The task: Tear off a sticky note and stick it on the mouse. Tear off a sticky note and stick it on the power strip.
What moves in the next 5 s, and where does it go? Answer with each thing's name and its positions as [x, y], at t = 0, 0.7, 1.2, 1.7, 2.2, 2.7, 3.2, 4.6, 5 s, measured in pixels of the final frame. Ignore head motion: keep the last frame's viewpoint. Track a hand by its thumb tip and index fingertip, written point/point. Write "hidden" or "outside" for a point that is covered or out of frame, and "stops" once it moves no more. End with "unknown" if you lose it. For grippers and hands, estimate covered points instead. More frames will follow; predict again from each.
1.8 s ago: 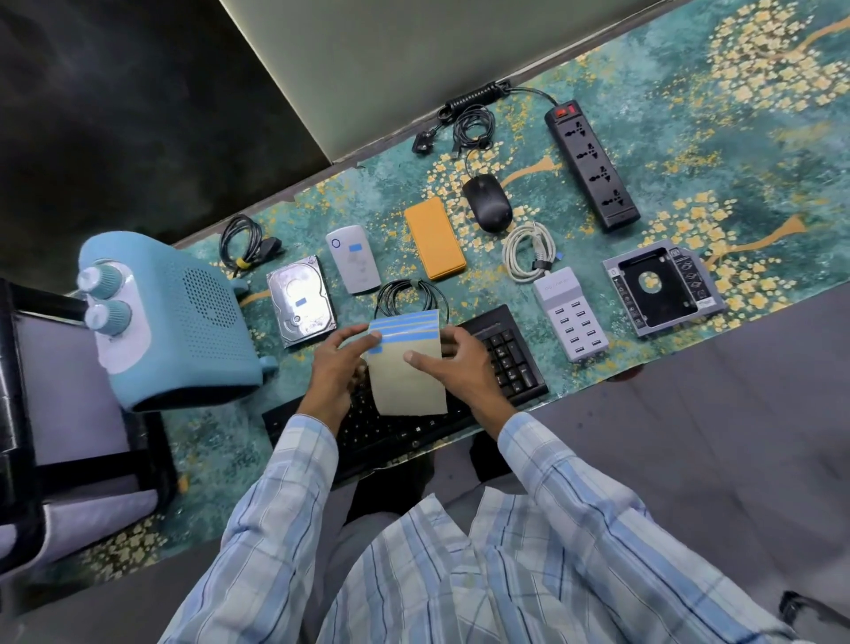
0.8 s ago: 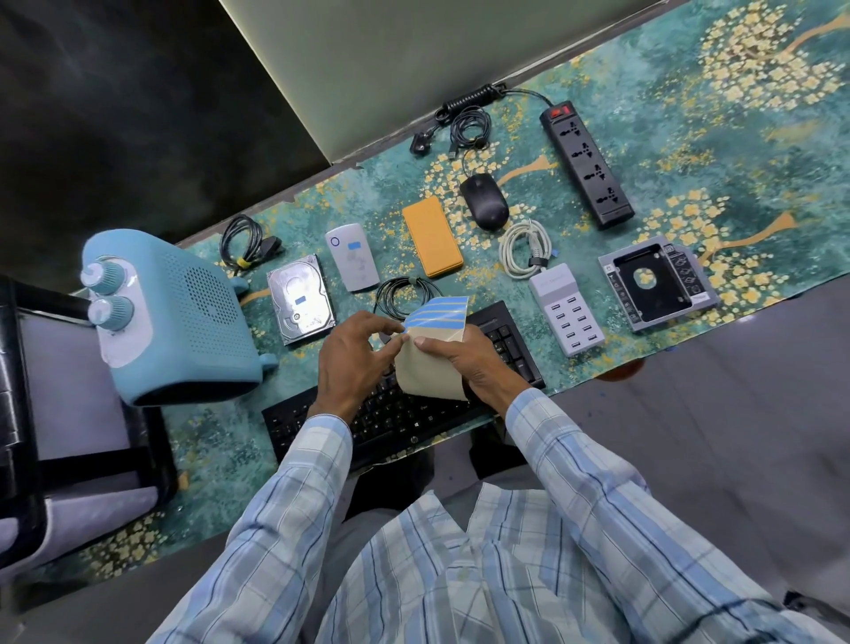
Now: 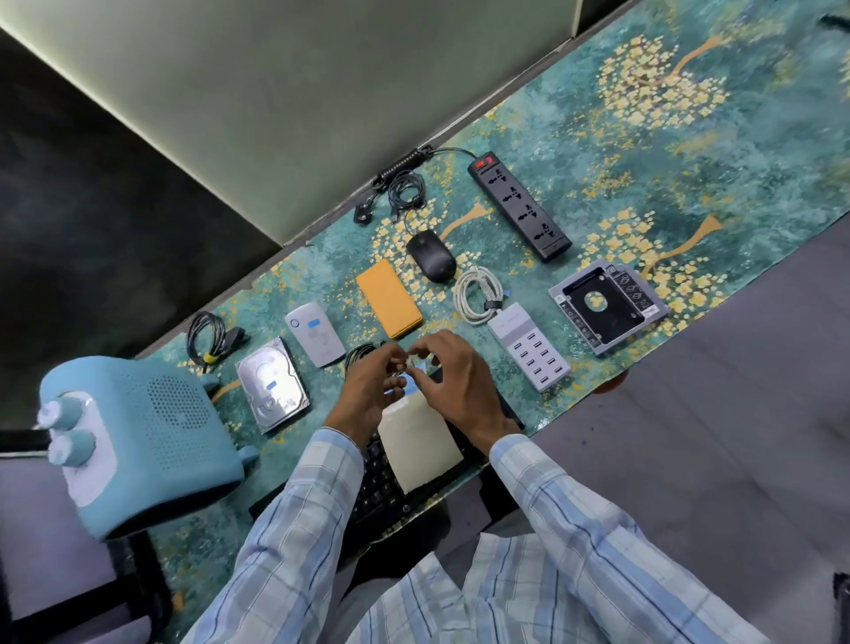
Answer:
black wired mouse: [430, 255] [430, 255] [431, 253] [415, 260] [415, 264] [414, 266] [422, 255] [433, 259] [433, 259]
small blue sticker: [406, 356] [441, 296] [463, 259] [445, 252] [426, 256] [421, 261] hidden hidden hidden
left hand: [405, 357]/[401, 362] [426, 301]/[428, 309] [439, 258]/[430, 264] [406, 244]/[419, 259] [404, 258]/[424, 261] [402, 260]/[423, 262] [425, 248]/[431, 263] [393, 410]/[383, 394] [413, 393]/[415, 385]
right hand: [411, 368]/[415, 351] [452, 299]/[456, 302] [450, 259]/[451, 261] [451, 255]/[450, 255] [431, 258]/[429, 260] [419, 260]/[436, 262] [444, 262]/[438, 254] [433, 389]/[431, 383] [417, 397]/[419, 392]

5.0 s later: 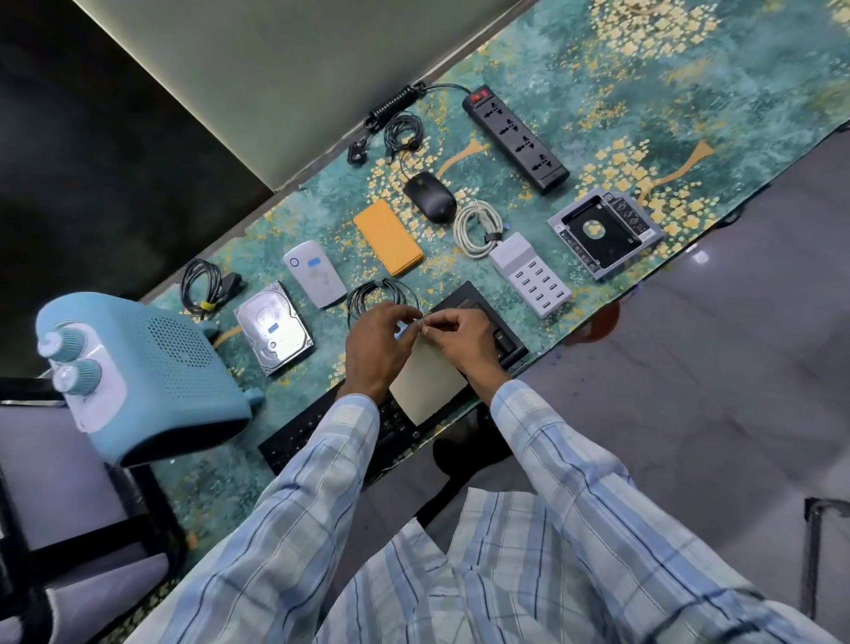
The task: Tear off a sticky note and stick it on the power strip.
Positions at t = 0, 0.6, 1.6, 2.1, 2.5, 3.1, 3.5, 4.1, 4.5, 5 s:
cream backing sheet with blue stickers: [425, 372] [419, 371] [453, 394] [453, 394] [453, 394] [453, 394] [453, 394] [453, 394] [453, 394] [427, 368]
black power strip with red switch: [515, 138] [515, 138] [515, 138] [512, 136] [490, 146] [484, 157] [487, 154] [514, 137] [525, 134] [522, 134]
small blue sticker: hidden [402, 312] [570, 176] [565, 155] [534, 162] [520, 160] [516, 164] hidden hidden hidden
left hand: [419, 320]/[420, 315] [397, 311]/[403, 306] [530, 196]/[528, 200] [551, 172]/[540, 168] [525, 171]/[522, 176] [509, 188]/[507, 183] [510, 186]/[510, 180] [569, 182]/[554, 148] [536, 199]/[531, 178] [395, 345]/[389, 330]
right hand: [422, 326]/[424, 324] [426, 334]/[425, 326] [574, 173]/[572, 180] [572, 159]/[573, 158] [543, 163]/[534, 166] [530, 159]/[525, 160] [517, 157]/[535, 162] [561, 154]/[556, 158] [579, 181]/[581, 164] [472, 324]/[467, 319]

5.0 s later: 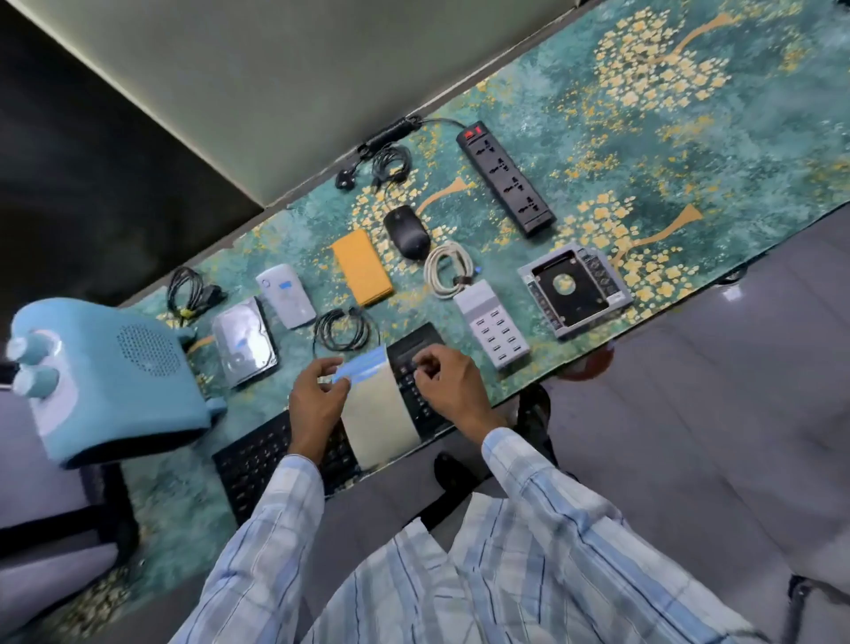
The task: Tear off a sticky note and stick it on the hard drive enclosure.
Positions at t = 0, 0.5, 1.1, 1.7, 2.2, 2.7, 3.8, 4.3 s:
left hand: [345, 382]/[342, 366] [356, 397]/[351, 378] [368, 376]/[364, 371] [362, 368]/[360, 368] [364, 371]/[362, 370] [366, 376]/[365, 373] [466, 342]/[467, 344] [585, 311]/[553, 294]
right hand: [420, 372]/[418, 365] [389, 384]/[386, 384] [377, 376]/[372, 378] [377, 374]/[376, 373] [383, 375]/[381, 368] [385, 380]/[380, 372] [479, 350]/[482, 350] [625, 295]/[619, 300]

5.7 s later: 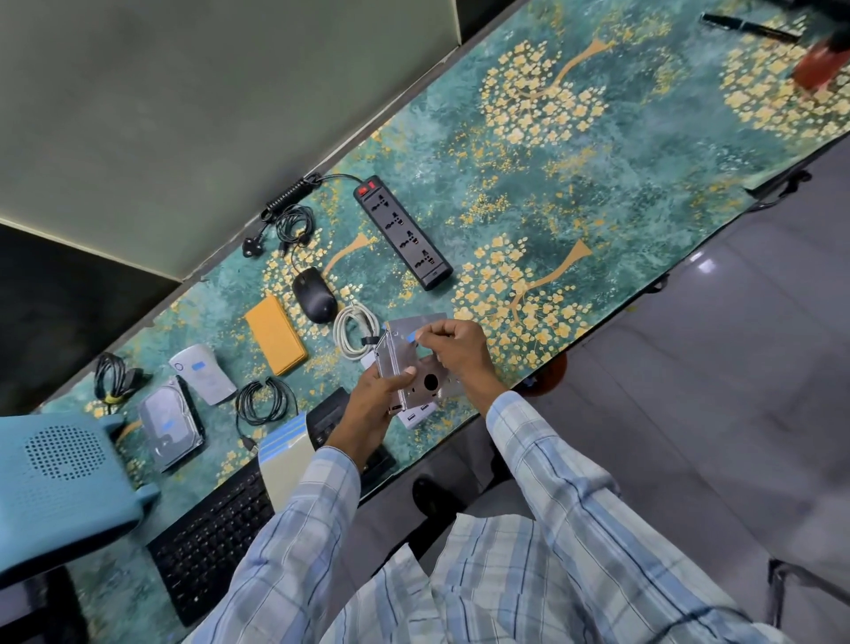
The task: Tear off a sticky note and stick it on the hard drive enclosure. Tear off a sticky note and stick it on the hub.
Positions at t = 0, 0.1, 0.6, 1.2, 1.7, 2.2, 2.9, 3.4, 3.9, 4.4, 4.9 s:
cream backing sheet with blue stickers: [290, 465] [290, 465] [290, 465] [290, 465] [290, 465] [290, 465] [285, 488] [273, 493] [283, 490] [281, 480] [295, 471]
silver and black hard drive enclosure: [414, 361] [415, 361] [423, 357] [469, 335] stops
left hand: [417, 374]/[416, 358] [418, 375]/[417, 359] [419, 367]/[416, 349] [488, 348]/[477, 329] [403, 387]/[401, 373] [277, 459]/[274, 446] [270, 478]/[266, 458] [267, 463]/[267, 458] [275, 462]/[273, 458] [266, 447]/[266, 449] [313, 434]/[311, 439]
right hand: [416, 337]/[415, 339] [414, 338]/[416, 341] [426, 329]/[434, 331] [486, 309]/[488, 307] [508, 314]/[492, 309] [380, 395]/[374, 372] [281, 466]/[291, 458] [284, 465]/[280, 461] [292, 460]/[290, 454] [299, 458]/[295, 457] [315, 448]/[315, 425]

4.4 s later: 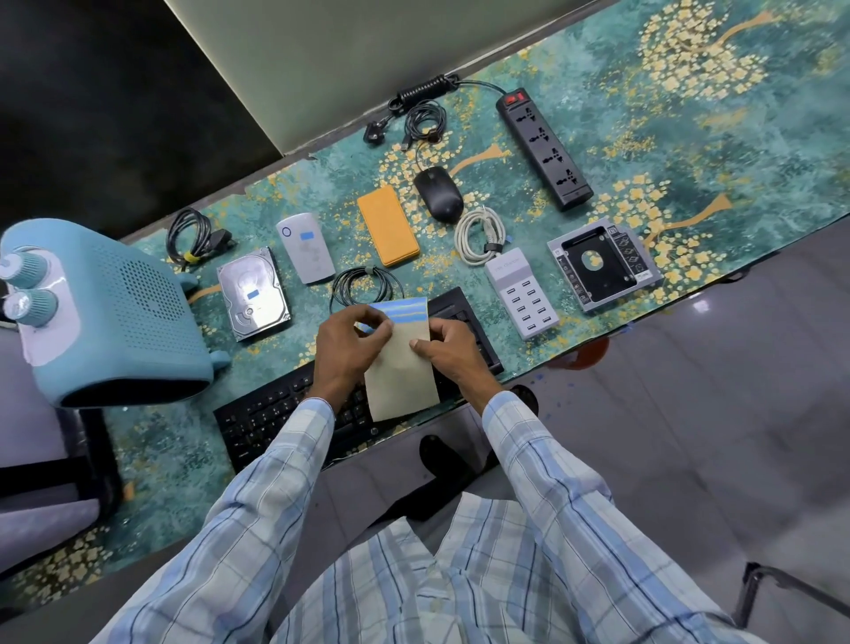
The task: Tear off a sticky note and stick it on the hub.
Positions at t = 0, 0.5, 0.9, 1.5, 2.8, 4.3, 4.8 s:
cream backing sheet with blue stickers: [398, 359] [415, 352] stops
white multiport USB hub: [522, 293] [522, 293] [522, 293] [523, 293] [489, 301] [489, 303] [517, 289]
small blue sticker: hidden [444, 328] [516, 302] [554, 302] [490, 286] [490, 285] hidden
left hand: [388, 323]/[386, 326] [446, 316]/[447, 319] [502, 302]/[503, 311] [535, 308]/[509, 291] [505, 317]/[493, 302] [506, 319]/[492, 302] [527, 301]/[504, 268]
right hand: [413, 344]/[411, 341] [450, 329]/[458, 304] [523, 301]/[528, 304] [570, 300]/[561, 305] [492, 284]/[495, 289] [491, 280]/[507, 288] [532, 273]/[528, 295]

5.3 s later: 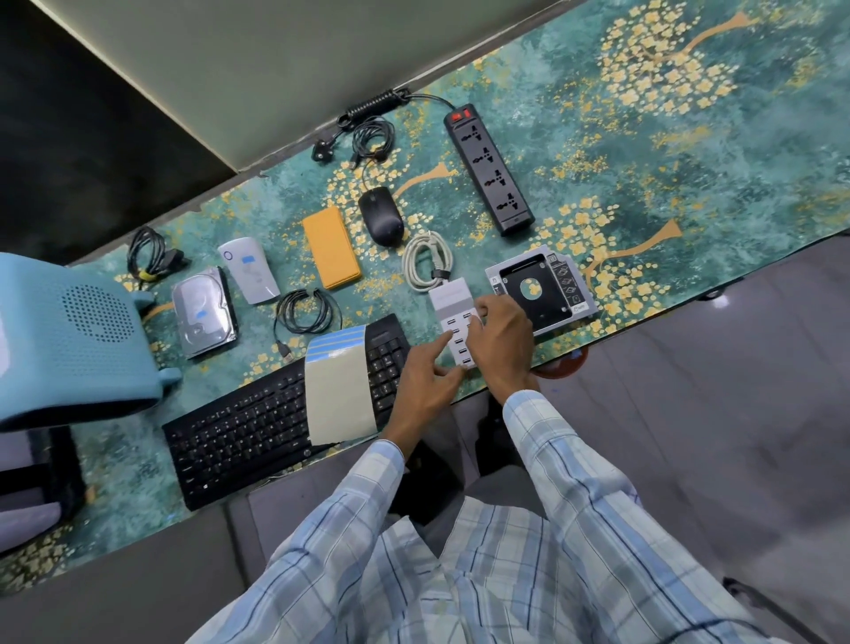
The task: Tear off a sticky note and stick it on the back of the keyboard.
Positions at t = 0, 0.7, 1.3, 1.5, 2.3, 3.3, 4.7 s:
cream backing sheet with blue stickers: [339, 385] [332, 388] [318, 396] [317, 398] [327, 398] [348, 328] [333, 351]
small blue sticker: hidden hidden hidden hidden hidden [306, 359] [292, 460]
left hand: [459, 368]/[452, 331] [319, 375]/[310, 349] [310, 372]/[307, 359] [310, 370]/[308, 359] [316, 368]/[315, 363] [300, 358]/[300, 365] [285, 483]/[264, 384]
right hand: [479, 318]/[480, 313] [349, 366]/[363, 350] [331, 376]/[333, 384] [326, 379]/[328, 381] [338, 371]/[354, 374] [358, 312]/[370, 306] [297, 460]/[299, 465]

